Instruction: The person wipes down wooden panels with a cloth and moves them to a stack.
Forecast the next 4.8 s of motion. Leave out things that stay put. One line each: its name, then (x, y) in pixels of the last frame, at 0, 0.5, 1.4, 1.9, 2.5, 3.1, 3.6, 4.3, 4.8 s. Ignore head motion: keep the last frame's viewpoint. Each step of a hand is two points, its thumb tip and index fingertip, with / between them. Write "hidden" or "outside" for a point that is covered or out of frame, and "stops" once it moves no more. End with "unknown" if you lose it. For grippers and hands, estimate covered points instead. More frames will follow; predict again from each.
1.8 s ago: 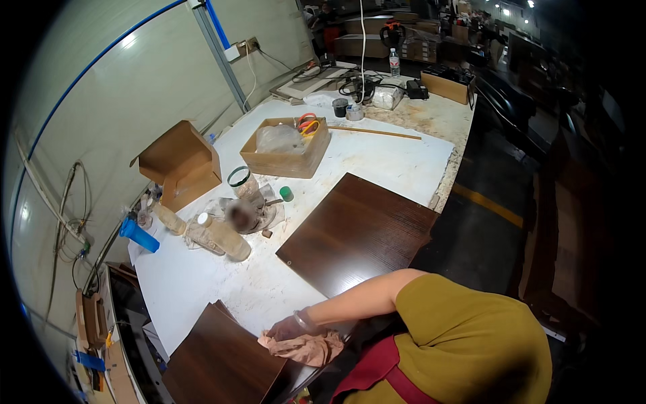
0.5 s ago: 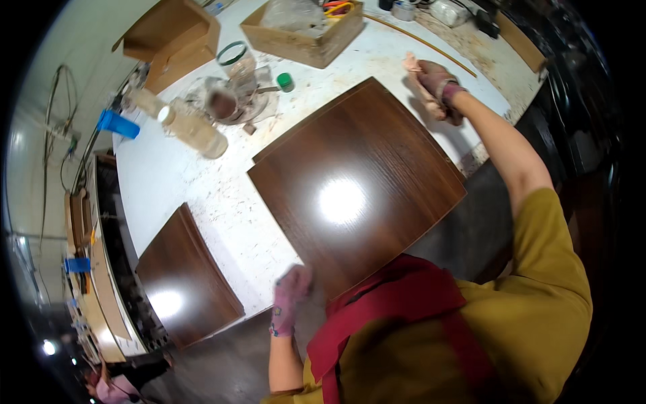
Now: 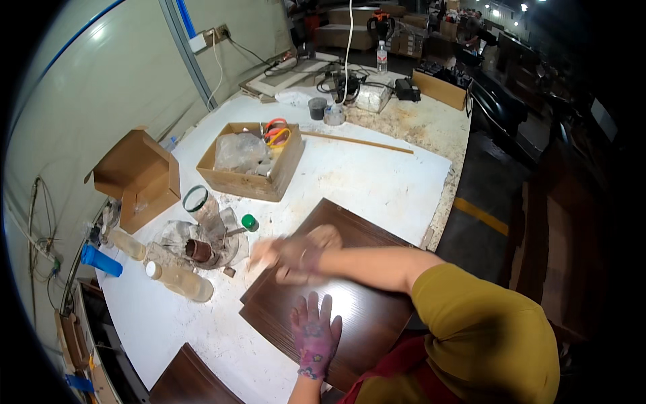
peach wiping cloth: (298, 258) (324, 216) (340, 225) (334, 219) (463, 261) (384, 314) (423, 259) (354, 351) (341, 379)
left hand: (338, 320)/(326, 301) (338, 317)/(322, 297) (303, 251)/(286, 238) (300, 246)/(286, 235) (292, 261)/(280, 245) (299, 326)/(286, 308) unknown
right hand: (260, 263)/(265, 268) (305, 209)/(307, 214) (331, 215)/(333, 216) (321, 208)/(325, 206) (456, 251)/(452, 242) (383, 308)/(383, 317) (419, 255)/(417, 252) (359, 363)/(358, 357) (349, 387)/(346, 383)

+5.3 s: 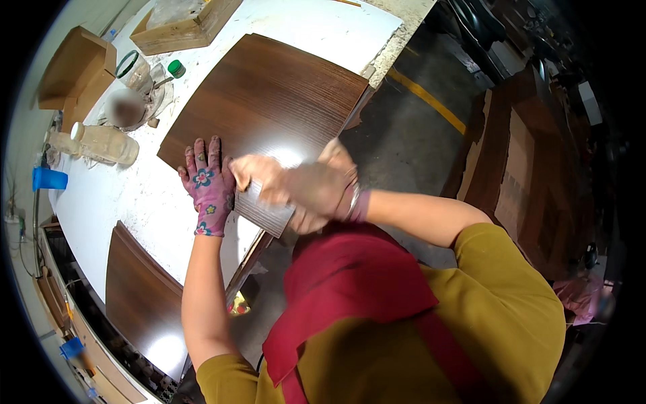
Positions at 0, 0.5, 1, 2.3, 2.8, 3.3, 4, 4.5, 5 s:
peach wiping cloth: (288, 189) (313, 160) (385, 69) (328, 61) (280, 42) outside (321, 4) (209, 93) (326, 22)
dark brown wooden panel: (264, 126) (264, 126) (264, 126) (260, 121) (194, 99) (329, 34) (263, 129) (269, 128) (269, 128)
left hand: (225, 158)/(214, 137) (226, 162)/(214, 140) (222, 215)/(211, 203) (250, 216)/(257, 225) (90, 125)/(113, 123) (237, 109)/(214, 96) (201, 175)/(186, 174) (208, 181)/(190, 175) (204, 174)/(182, 165)
right hand: (293, 181)/(288, 176) (314, 150)/(313, 147) (382, 42)/(387, 34) (315, 57)/(315, 61) (240, 21)/(235, 32) outside (290, 1)/(286, 7) (190, 125)/(201, 136) (304, 8)/(310, 10)

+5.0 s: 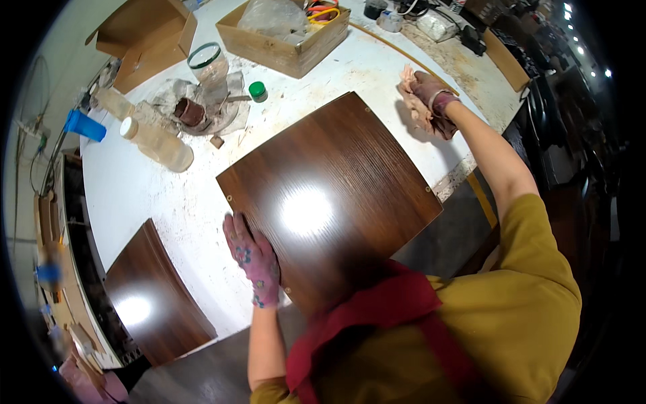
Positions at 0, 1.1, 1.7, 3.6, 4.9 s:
peach wiping cloth: (420, 106) (345, 127) (321, 137) (463, 217) (387, 248)
left hand: (256, 229)/(236, 213) (246, 169)/(235, 160) (252, 172)/(211, 158) (340, 212)/(337, 182) unknown
right hand: (404, 82)/(409, 84) (328, 101)/(331, 101) (292, 114)/(297, 121) (457, 210)/(452, 208) (385, 247)/(383, 237)

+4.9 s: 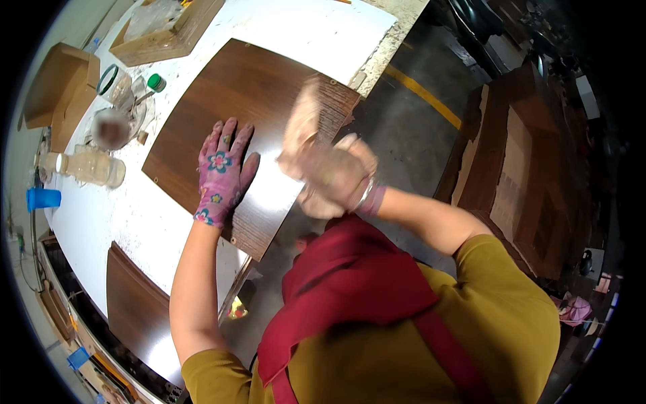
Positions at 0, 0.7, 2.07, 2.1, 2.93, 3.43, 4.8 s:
peach wiping cloth: (318, 162) (389, 91) (234, 300) (233, 300) (368, 215) (263, 147) (308, 147)
dark brown wooden panel: (138, 308) (138, 308) (149, 312) (148, 313) (198, 235) (214, 157) (241, 143)
right hand: (316, 161)/(309, 151) (385, 72)/(387, 68) (203, 306)/(197, 302) (202, 304)/(198, 301) (312, 179)/(317, 181) (255, 125)/(245, 115) (300, 160)/(290, 151)

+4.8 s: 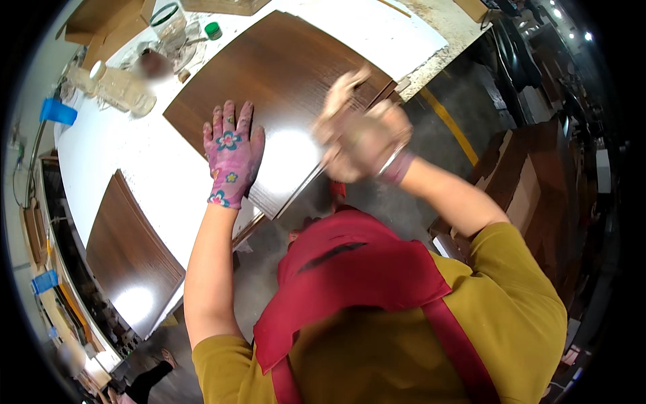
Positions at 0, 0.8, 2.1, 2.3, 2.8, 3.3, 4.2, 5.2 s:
peach wiping cloth: (348, 126) (371, 111) (343, 61) (289, 31) (295, 28) (317, 22) (215, 108) (300, 83)
dark brown wooden panel: (278, 109) (278, 109) (278, 109) (278, 109) (278, 109) (278, 109) (278, 109) (235, 101)
left hand: (258, 128)/(246, 104) (256, 135)/(249, 108) (247, 64)/(235, 48) (248, 62)/(237, 46) (250, 63)/(238, 46) (291, 86)/(286, 64) (327, 142)/(328, 118) (134, 186)/(140, 180)
right hand: (337, 136)/(330, 125) (371, 100)/(369, 86) (335, 52)/(336, 55) (288, 18)/(288, 21) (293, 16)/(294, 20) (302, 7)/(304, 2) (197, 99)/(199, 97) (279, 61)/(282, 63)

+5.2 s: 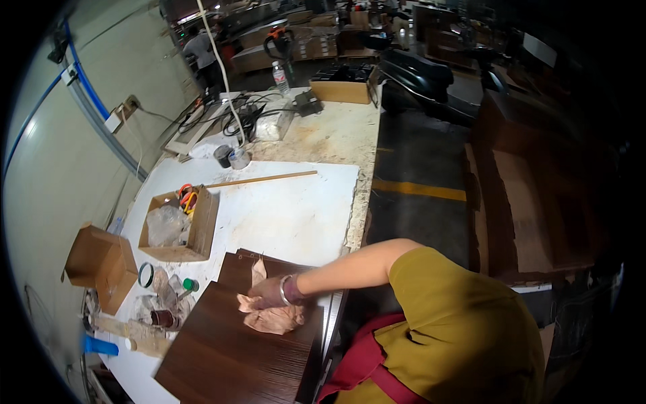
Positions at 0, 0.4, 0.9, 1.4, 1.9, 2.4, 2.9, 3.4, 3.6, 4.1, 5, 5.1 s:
peach wiping cloth: (271, 315) (193, 192) (302, 189) (288, 198) (306, 246) (312, 298) (305, 379) (251, 364) (226, 359) (230, 329) (238, 292) (240, 322)
dark brown wooden panel: (237, 353) (253, 248) (281, 267) (274, 326) stops
left hand: outside (218, 270)/(203, 245) (230, 373)/(231, 370) (237, 365)/(228, 372) (232, 367)/(228, 371) (233, 367)/(229, 374) (234, 377)/(218, 379) (297, 350)/(276, 338) stops
right hand: (246, 311)/(250, 305) (165, 215)/(170, 225) (283, 193)/(274, 197) (262, 197)/(258, 192) (300, 248)/(297, 245) (336, 306)/(320, 310) (297, 384)/(289, 384) (238, 369)/(236, 365) (216, 364)/(214, 360) (212, 332)/(209, 323) (219, 288)/(225, 293) (218, 312)/(225, 312)

